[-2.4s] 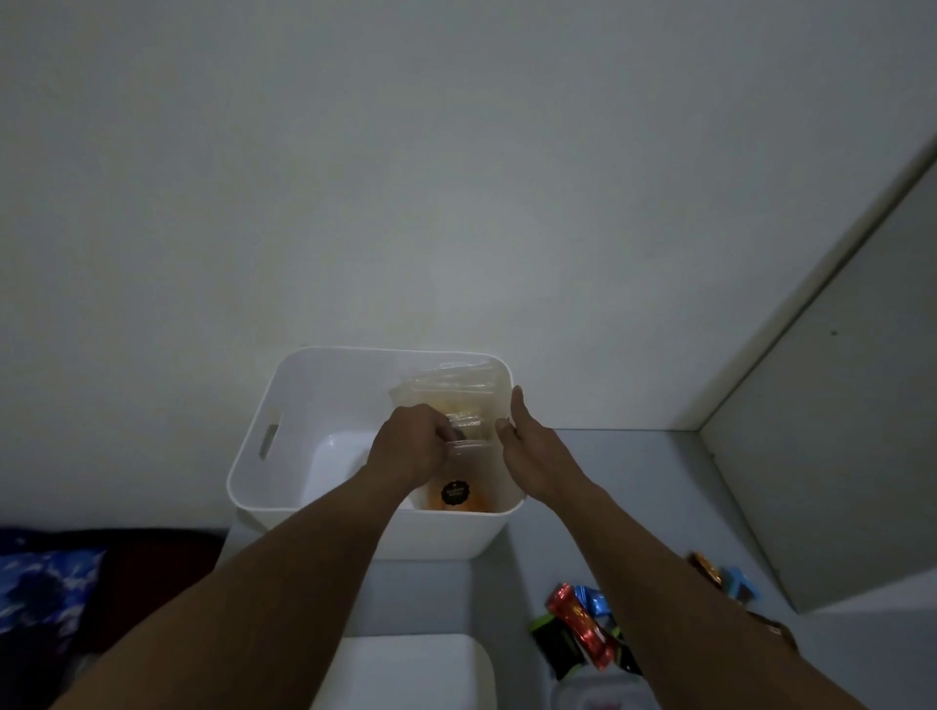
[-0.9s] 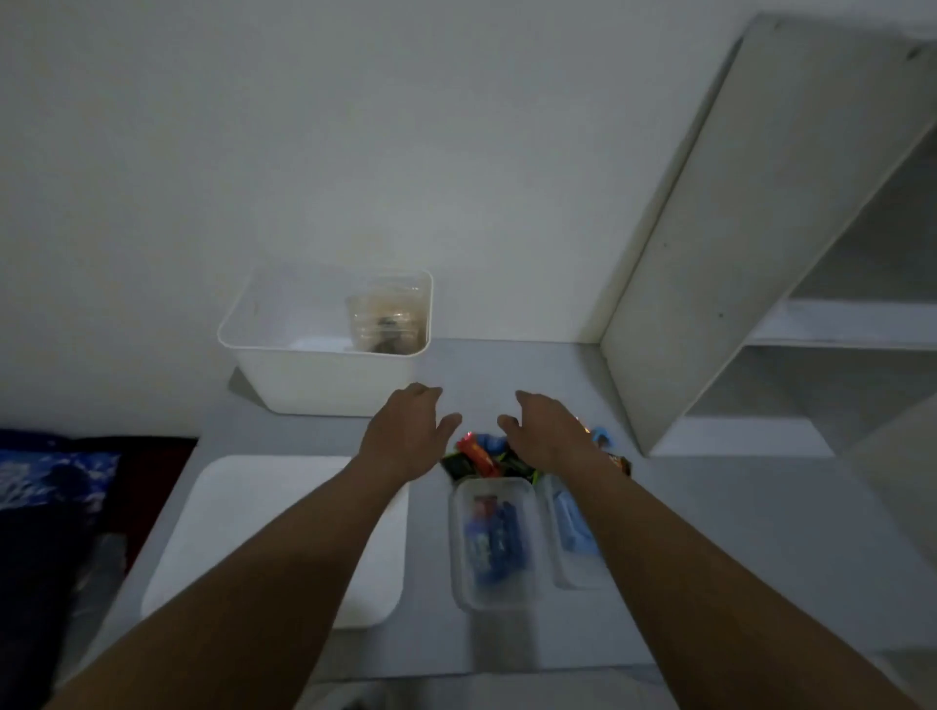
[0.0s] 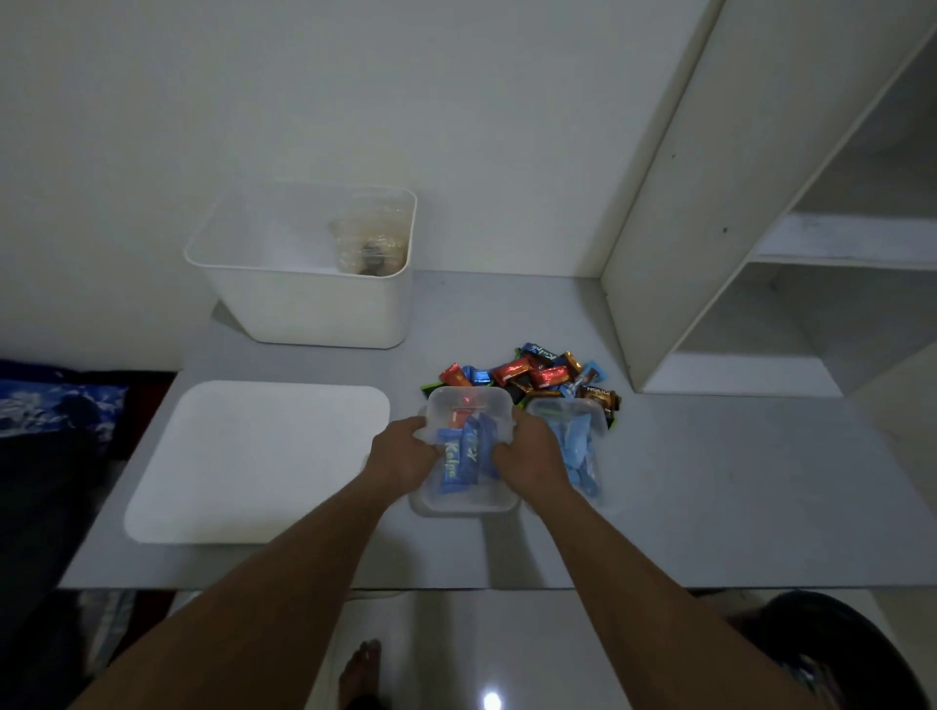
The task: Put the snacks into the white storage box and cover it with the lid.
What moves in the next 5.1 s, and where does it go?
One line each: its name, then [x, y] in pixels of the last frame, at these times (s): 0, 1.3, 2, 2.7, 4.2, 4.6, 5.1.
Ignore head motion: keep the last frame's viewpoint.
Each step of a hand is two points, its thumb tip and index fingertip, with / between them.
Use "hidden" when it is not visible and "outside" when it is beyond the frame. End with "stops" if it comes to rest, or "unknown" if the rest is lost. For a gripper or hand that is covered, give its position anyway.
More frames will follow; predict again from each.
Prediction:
clear container with dark blue and red wafers: [466, 449] [564, 450] [481, 313] [297, 193] [298, 272] stops
clear container with light blue snacks: [575, 448] [576, 503] [485, 363] [286, 232] hidden hidden hidden
left hand: [438, 445]/[437, 427] [576, 431]/[569, 392] [443, 282]/[426, 233] [222, 147]/[228, 129] [282, 222]/[280, 220] [329, 191]/[317, 167] [457, 300]/[455, 277]
right hand: [499, 442]/[495, 430] [608, 442]/[618, 399] [512, 292]/[534, 236] [291, 159]/[315, 124] [302, 230]/[309, 214] [364, 202]/[380, 204] [505, 312]/[521, 294]

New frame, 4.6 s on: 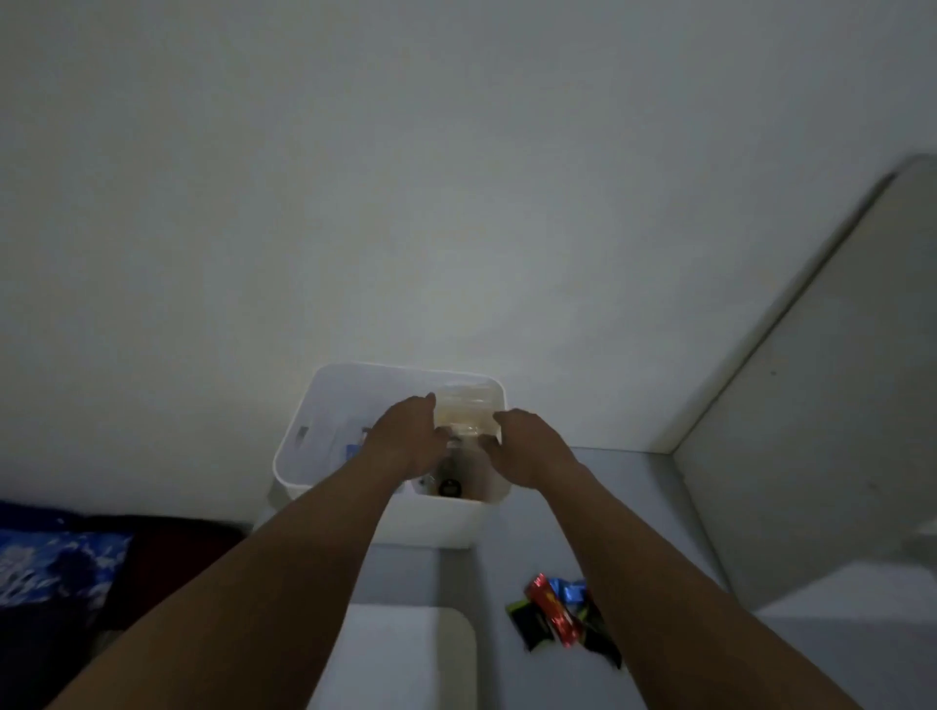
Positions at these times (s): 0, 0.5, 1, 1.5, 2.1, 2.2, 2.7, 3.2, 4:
handful of blue and red snack bars: [556, 603] [556, 603] [568, 584] [564, 589] [501, 463] [463, 435] [391, 414] [458, 453] hidden
handful of red, dark blue and gold snack bars: [639, 591] [639, 591] [614, 582] [620, 563] [572, 458] [536, 445] [439, 479] hidden hidden
left hand: [448, 421]/[429, 387] [592, 560]/[581, 523] [598, 629]/[578, 581] [578, 613]/[562, 598] [517, 477]/[506, 457] [474, 449]/[464, 432] [390, 417]/[388, 410] [472, 437]/[462, 439] [594, 549]/[582, 542]
right hand: [484, 435]/[493, 428] [634, 562]/[639, 528] [613, 605]/[613, 569] [627, 578]/[634, 564] [577, 474]/[587, 465] [538, 460]/[551, 451] [434, 478]/[442, 452] [497, 439]/[502, 421] [623, 530]/[627, 502]

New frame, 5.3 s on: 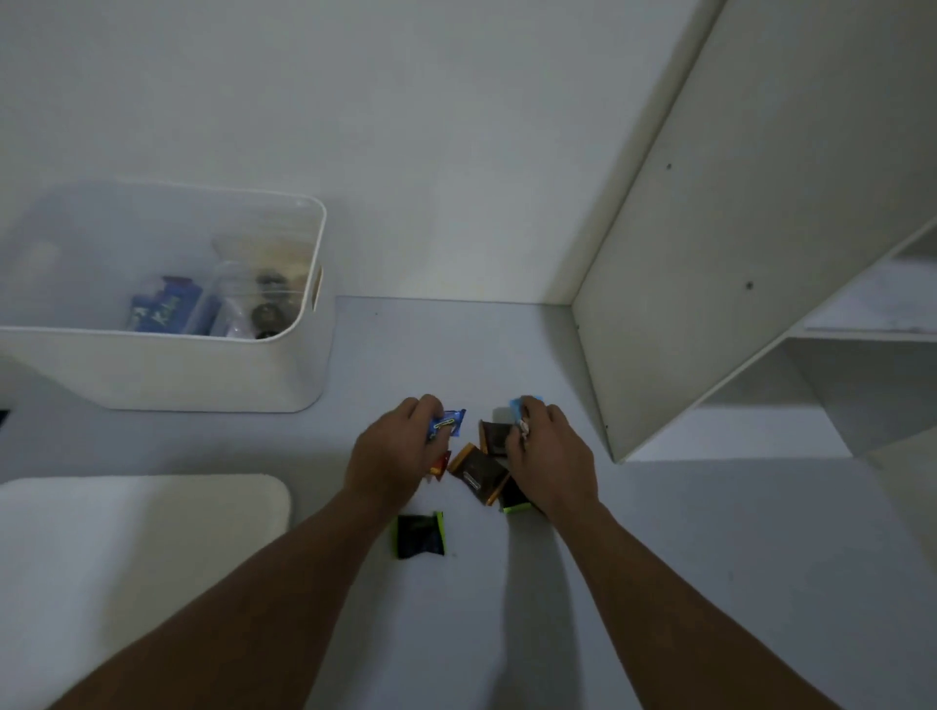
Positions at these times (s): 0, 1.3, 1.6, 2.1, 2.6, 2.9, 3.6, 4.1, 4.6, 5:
handful of blue, red and black snack packets: [444, 435] [151, 236] hidden hidden hidden hidden hidden hidden hidden hidden
handful of black-green and brown candy packets: [476, 474] [476, 474] [476, 474] [476, 474] [437, 440] [433, 454] hidden hidden [232, 295] [308, 284]
pair of brown and black-green candy packets: [505, 464] [505, 464] [505, 464] [505, 464] [501, 440] [497, 443] [483, 459] [338, 295] [195, 259] hidden
left hand: [443, 429]/[436, 423] [203, 235]/[199, 236] [215, 270]/[215, 261] [373, 426]/[348, 361] [478, 516]/[474, 447] [453, 486]/[436, 462] [422, 468]/[409, 478] [258, 311]/[240, 328] [86, 196]/[78, 228] [188, 201]/[181, 228]
right hand: [519, 427]/[523, 399] [261, 246]/[297, 237] [263, 259]/[288, 248] [442, 387]/[459, 357] [499, 468]/[507, 427] [488, 466]/[501, 429] [492, 451]/[498, 455] [348, 277]/[361, 290] [177, 233]/[201, 238] [280, 271]/[310, 246]

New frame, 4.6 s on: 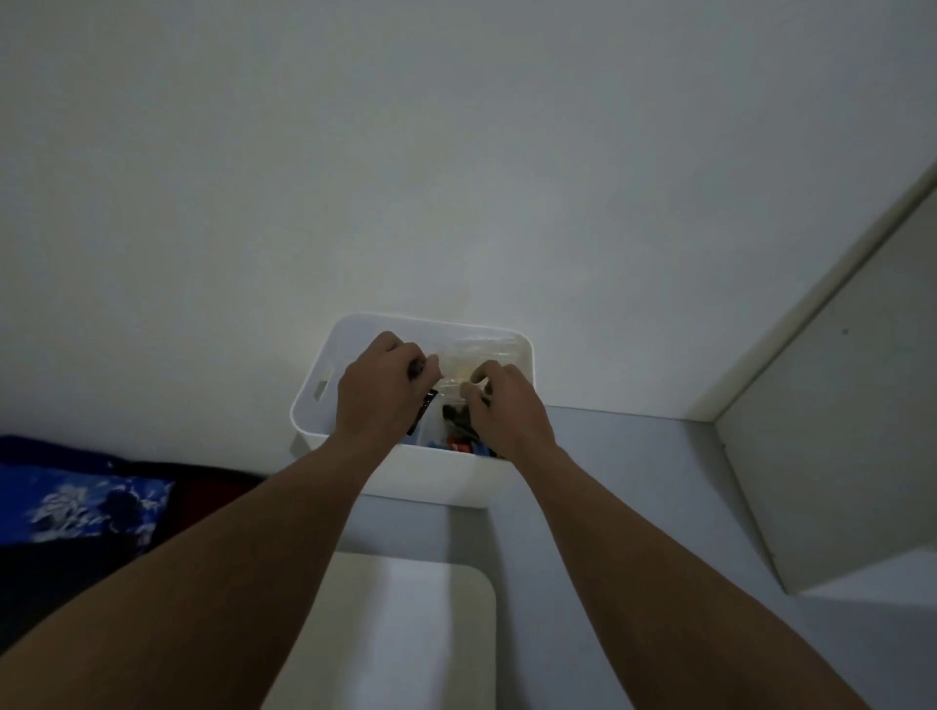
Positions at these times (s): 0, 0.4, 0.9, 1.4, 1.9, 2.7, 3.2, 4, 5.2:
handful of black-green and brown candy packets: [422, 398] [475, 387] hidden hidden hidden hidden hidden hidden hidden
white storage box lid: [384, 637] [384, 637] [384, 637] [384, 637] [384, 637] [352, 682] [342, 616] [409, 392] [427, 388]
left hand: [429, 358]/[414, 377] [485, 361]/[470, 376] [480, 409]/[462, 407] [392, 502]/[354, 457] [281, 680]/[255, 604] [261, 657]/[237, 623] [209, 618]/[220, 547] [320, 389]/[289, 346] [357, 365]/[331, 331]
right hand: [469, 380]/[476, 381] [523, 406]/[534, 383] [521, 416]/[535, 394] [489, 480]/[524, 446] [424, 673]/[480, 615] outside/[484, 661] [455, 675]/[484, 616] [506, 406]/[518, 379] [497, 383]/[533, 363]

